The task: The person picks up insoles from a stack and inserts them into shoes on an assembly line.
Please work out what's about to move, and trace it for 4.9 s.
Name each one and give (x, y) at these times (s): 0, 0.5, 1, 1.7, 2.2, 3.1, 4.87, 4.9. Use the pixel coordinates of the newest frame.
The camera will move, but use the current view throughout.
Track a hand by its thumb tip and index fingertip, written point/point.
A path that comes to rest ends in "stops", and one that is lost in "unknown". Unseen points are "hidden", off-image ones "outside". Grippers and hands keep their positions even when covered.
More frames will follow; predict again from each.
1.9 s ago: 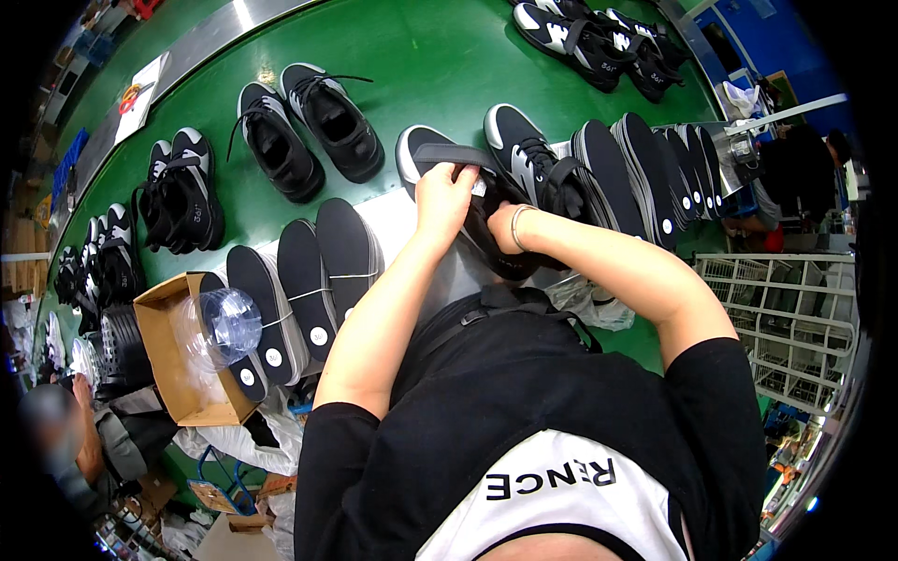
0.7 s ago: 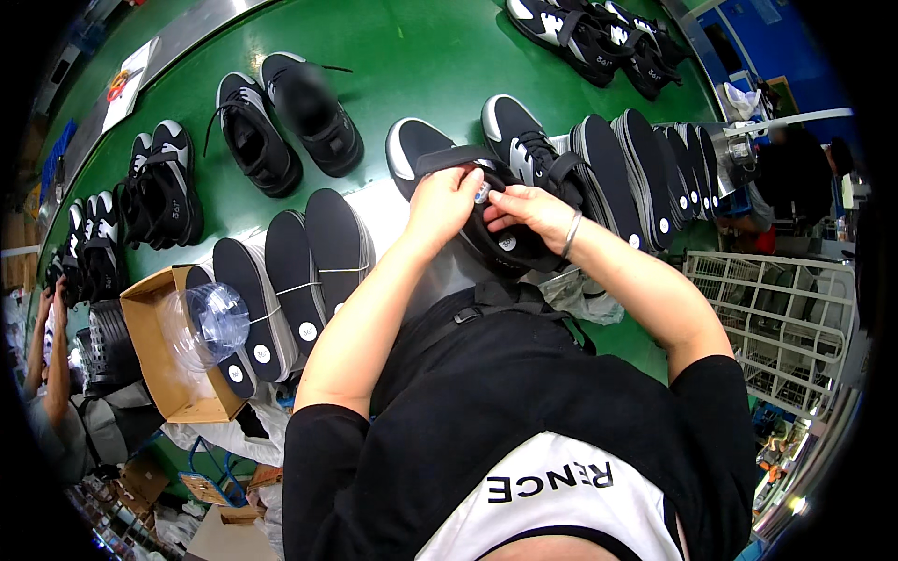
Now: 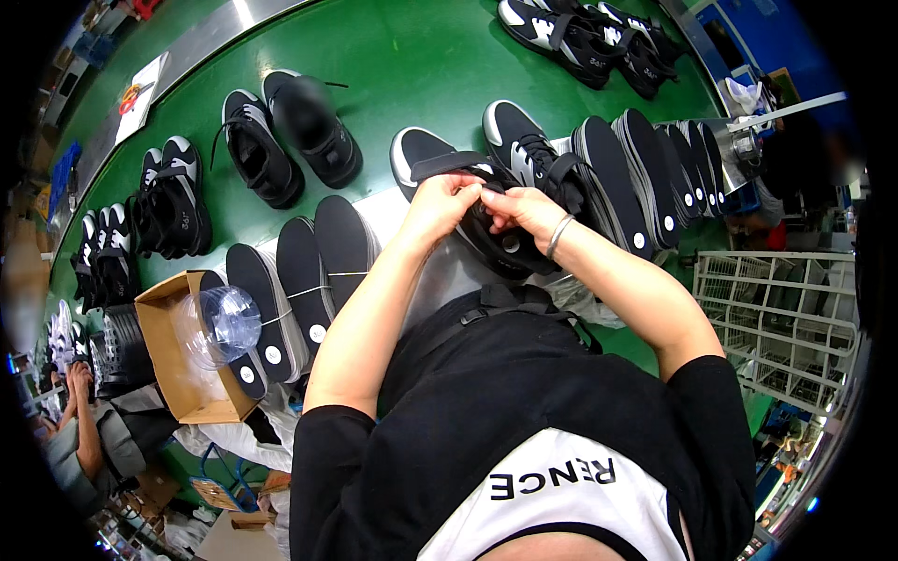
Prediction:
black and grey sneaker: (463, 194) (441, 197) (425, 188) stops
black and grey sneaker: (533, 158) (533, 158) (533, 158) (528, 191) (513, 189) (516, 195) stops
black insole with white sticker: (498, 233) (456, 231) stops
black insole with white sticker: (647, 170) (647, 170) (647, 170) (647, 170) (654, 168) (569, 229) (552, 232) (552, 234)
left hand: (480, 190)/(484, 188) (440, 174)/(433, 168) (282, 257)/(275, 258) (536, 233)/(539, 157) (538, 201)/(537, 177) (529, 167)/(521, 165) (538, 188)/(532, 176) (536, 190)/(532, 176)
right hand: (482, 190)/(489, 210) (520, 211)/(518, 219) (588, 222)/(587, 222) (623, 188)/(626, 185) (654, 180)/(666, 178) (593, 272)/(605, 245) (547, 205)/(539, 208) (545, 204)/(538, 207)

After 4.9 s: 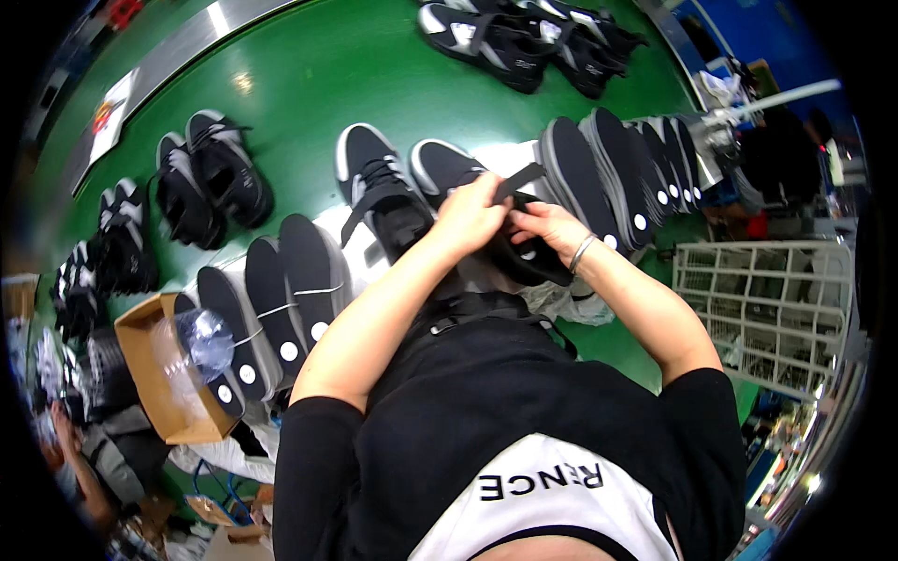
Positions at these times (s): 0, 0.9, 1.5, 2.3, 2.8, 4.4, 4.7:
black and grey sneaker: (383, 196) (383, 196) (383, 216) (252, 117) stops
black and grey sneaker: (488, 208) (444, 212) (437, 190) (307, 95) stops
black insole with white sticker: (420, 248) (420, 248) (407, 250) (252, 121) stops
left hand: (504, 201)/(500, 186) (516, 252)/(509, 242) (135, 295)/(119, 288) (162, 244)/(152, 235) (167, 254)/(163, 252) unknown
right hand: (513, 214)/(507, 217) (540, 250)/(539, 253) (468, 298)/(446, 253) (403, 242)/(386, 216) (419, 254)/(401, 226) (490, 244)/(481, 243) (475, 253)/(469, 253)

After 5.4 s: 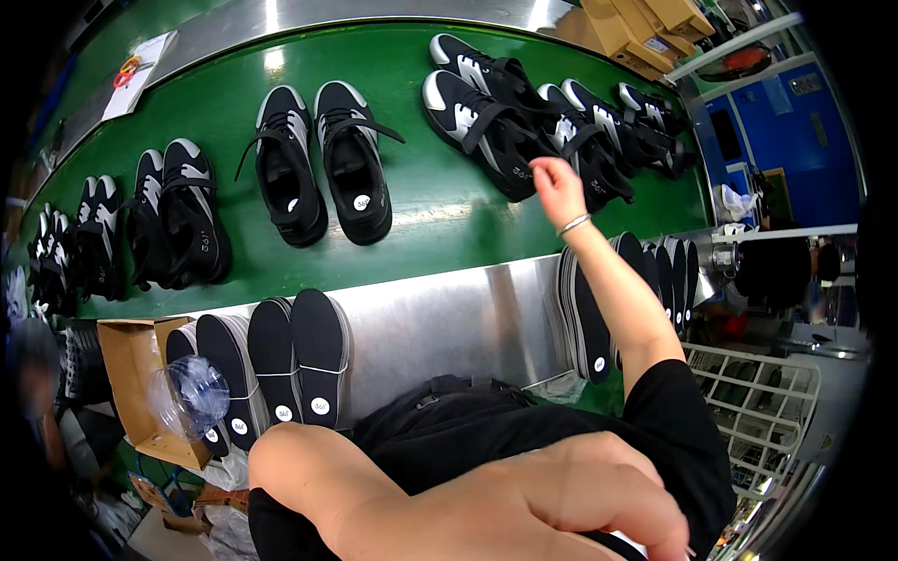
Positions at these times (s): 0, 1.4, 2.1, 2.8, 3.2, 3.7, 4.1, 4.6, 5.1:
black and grey sneaker: (481, 133) (461, 308) (464, 299) (464, 297) (480, 295) (466, 308) (461, 303) (459, 299) (457, 298)
black insole with white sticker: (591, 316) (591, 316) (591, 316) (591, 316) (600, 304) (600, 287) (517, 354) (501, 343) (479, 325)
right hand: (534, 173)/(532, 170) (615, 497)/(649, 495) unknown

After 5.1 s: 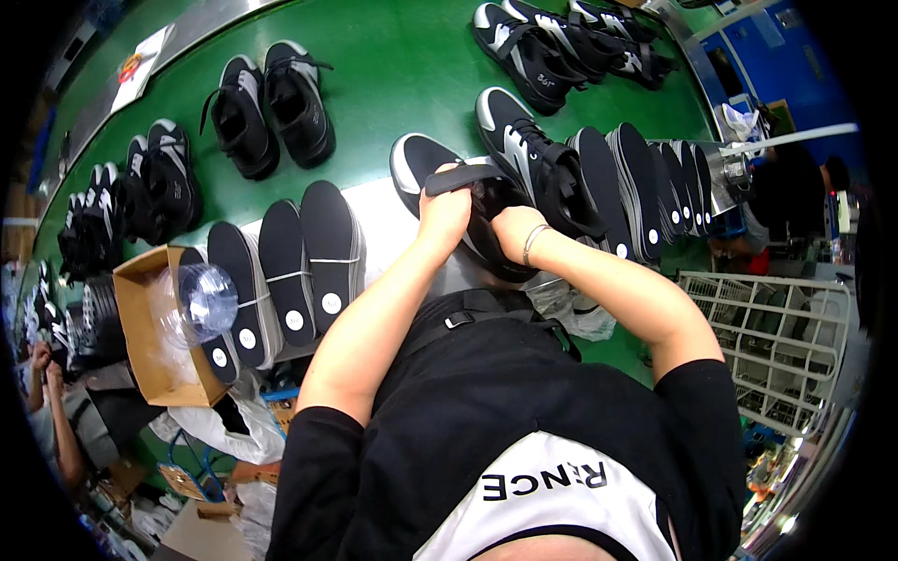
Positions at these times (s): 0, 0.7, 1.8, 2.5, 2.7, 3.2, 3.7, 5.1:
black and grey sneaker: (460, 201) (454, 204) (468, 199) (423, 179) stops
black and grey sneaker: (536, 158) (536, 158) (536, 158) (536, 158) (536, 158) (536, 158) (504, 186) (511, 206)
black insole with white sticker: (487, 224) hidden (495, 247) (444, 245) (418, 244) stops
black insole with white sticker: (640, 185) (640, 185) (640, 185) (640, 185) (640, 185) (640, 185) (640, 185) (627, 282)
left hand: (465, 178)/(469, 174) (452, 177)/(454, 177) (475, 182)/(480, 177) (504, 233)/(488, 210) (269, 248)/(274, 239) (485, 234)/(478, 154) (505, 209)/(528, 171) (533, 180)/(517, 174)
right hand: (501, 239)/(501, 238) (476, 240)/(467, 227) (479, 199)/(480, 208) (526, 231)/(520, 236) (553, 215)/(553, 203) (562, 221)/(556, 212) (548, 191)/(549, 204) (611, 272)/(620, 287)

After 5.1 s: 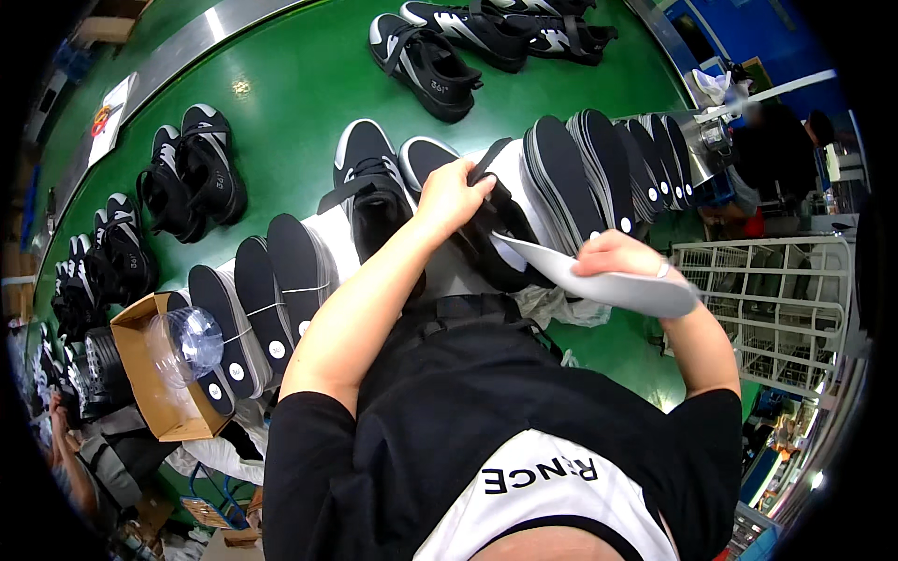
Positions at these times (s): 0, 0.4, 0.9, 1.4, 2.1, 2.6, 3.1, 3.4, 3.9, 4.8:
black and grey sneaker: (373, 196) (373, 196) (373, 196) (373, 196) (373, 196) (373, 196) (373, 196) (373, 196) (373, 196) (336, 210)
black and grey sneaker: (470, 210) (475, 214) (469, 213) (468, 214) (472, 216) (476, 218) (472, 219) (472, 220) (435, 206) (432, 208)
black insole with white sticker: (596, 278) (518, 239) (496, 228) hidden hidden (506, 252) (501, 255) (501, 256) (479, 253) (439, 248)
left hand: (491, 181)/(476, 176) (489, 184)/(477, 182) (489, 182)/(476, 189) (488, 182)/(478, 184) (490, 189)/(482, 186) (499, 194)/(488, 193) (493, 200)/(490, 201) (491, 198)/(491, 198) (529, 198)/(502, 169) (445, 238)/(389, 184)
right hand: (579, 268)/(590, 283) (537, 278)/(543, 242) (510, 241)/(511, 240) (515, 248)/(513, 245) (498, 276)/(503, 254) (508, 212)/(506, 220) (500, 212)/(504, 222) (498, 214)/(502, 223) (552, 215)/(542, 215) (467, 234)/(459, 210)

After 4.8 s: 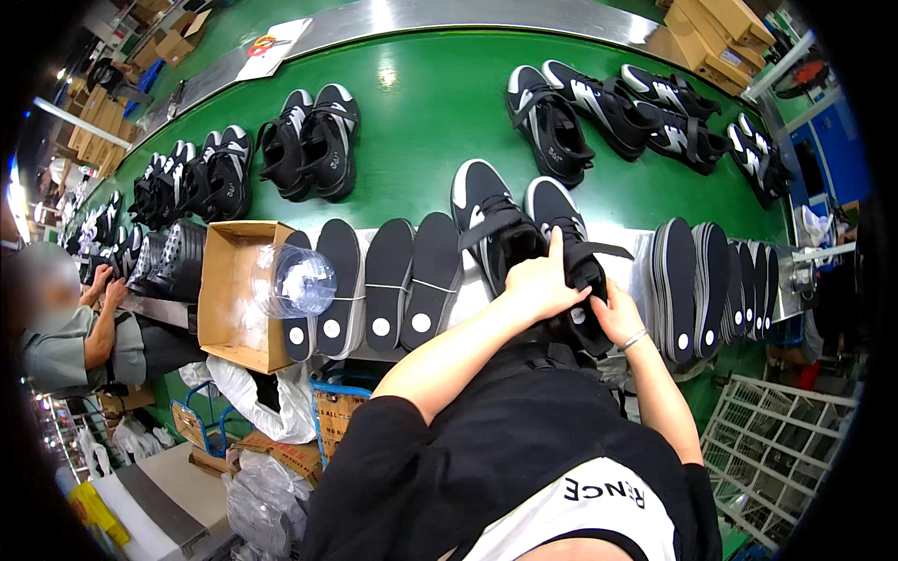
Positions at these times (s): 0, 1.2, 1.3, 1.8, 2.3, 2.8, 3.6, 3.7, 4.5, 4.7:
black and grey sneaker: (494, 231) (379, 134) stops
black and grey sneaker: (572, 264) (432, 142) stops
black and grey sneaker: (549, 126) (550, 125) (547, 124) (537, 233) (560, 240) (550, 249) stops
black and grey sneaker: (598, 107) (584, 96) (583, 94) (616, 232) (627, 252) stops
black insole with white sticker: (574, 300) (466, 143) (466, 143) hidden hidden hidden hidden hidden hidden hidden
black insole with white sticker: (679, 286) (679, 286) (679, 286) (679, 286) (681, 267) (667, 260) (584, 274) (572, 267) (561, 271) (561, 273)
left hand: (581, 294)/(551, 229) (531, 247)/(524, 224) (536, 249)/(528, 227) (580, 267)/(544, 216) (581, 264)/(593, 239) (570, 217)/(569, 225) (570, 209)/(561, 217) stops
right hand: (592, 298)/(592, 274) (603, 157)/(607, 143) (603, 156)/(606, 142) (593, 303)/(603, 286) (670, 285)/(686, 277) (686, 295)/(694, 298) (602, 306)/(607, 301) (588, 293)/(588, 291) (581, 298)/(579, 288) (586, 309)/(585, 300)

